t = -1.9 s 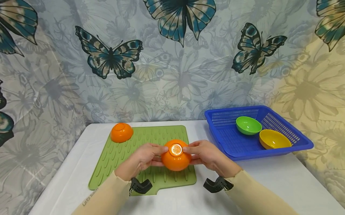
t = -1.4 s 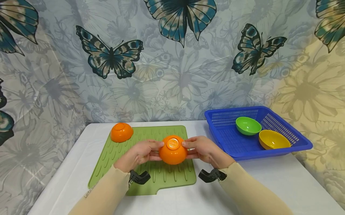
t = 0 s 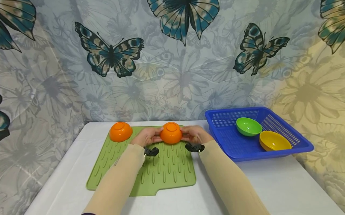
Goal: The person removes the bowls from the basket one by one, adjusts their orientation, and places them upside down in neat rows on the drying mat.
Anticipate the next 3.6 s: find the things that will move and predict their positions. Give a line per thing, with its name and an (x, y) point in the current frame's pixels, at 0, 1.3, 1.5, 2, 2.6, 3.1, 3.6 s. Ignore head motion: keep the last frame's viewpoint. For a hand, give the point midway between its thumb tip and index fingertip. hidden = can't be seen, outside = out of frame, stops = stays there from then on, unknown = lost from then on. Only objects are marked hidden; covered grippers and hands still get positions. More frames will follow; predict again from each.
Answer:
left hand: (167, 130) (164, 127) (160, 126) (159, 123) (162, 133) (173, 136) (173, 135)
right hand: (184, 129) (188, 127) (191, 125) (192, 126) (202, 137) (232, 133) (274, 114)

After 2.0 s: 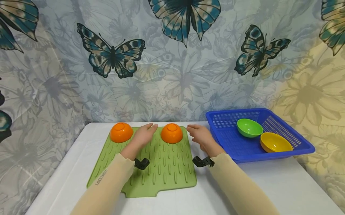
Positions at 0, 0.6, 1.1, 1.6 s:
left hand: (159, 124) (163, 133) (174, 137) (174, 136)
right hand: (192, 127) (203, 138) (233, 134) (275, 115)

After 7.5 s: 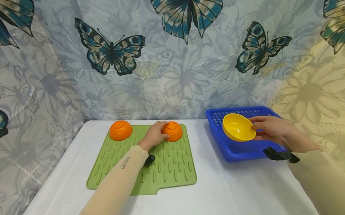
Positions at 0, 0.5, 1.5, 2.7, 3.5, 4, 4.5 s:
yellow plastic bowl: (239, 128) (220, 133) (203, 143) (186, 151) (182, 154) (184, 162) (184, 165)
left hand: (173, 130) (174, 129) (185, 133) (180, 144) (183, 160) (183, 174) (185, 178)
right hand: (253, 125) (234, 127) (217, 136) (213, 142) (207, 143) (201, 150) (194, 158)

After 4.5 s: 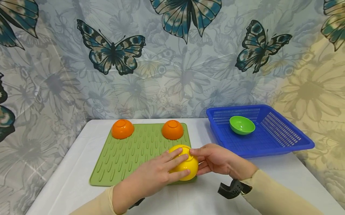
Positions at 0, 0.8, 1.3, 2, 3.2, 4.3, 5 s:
yellow plastic bowl: (183, 162) (176, 160) (170, 158) (144, 153) (116, 157) (113, 161) (114, 162)
left hand: (184, 175) (176, 155) (169, 155) (142, 149) (110, 154) (105, 158) (105, 155)
right hand: (193, 155) (186, 156) (180, 152) (155, 148) (130, 153) (129, 157) (130, 158)

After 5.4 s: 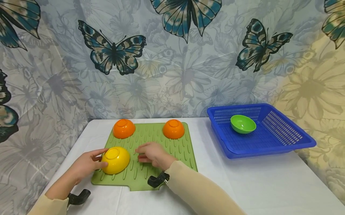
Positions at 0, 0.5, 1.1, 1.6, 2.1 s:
right hand: (140, 151) (155, 148) (208, 142) (267, 120) (275, 110)

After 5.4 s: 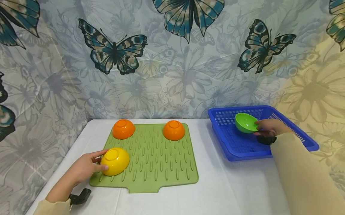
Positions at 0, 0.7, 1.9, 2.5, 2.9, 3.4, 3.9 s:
green plastic bowl: hidden (245, 121) (207, 145) (192, 153) (184, 159) (180, 158) (177, 154)
left hand: (113, 159) (113, 160) (115, 157) (157, 147) (173, 153) (174, 155) (171, 152)

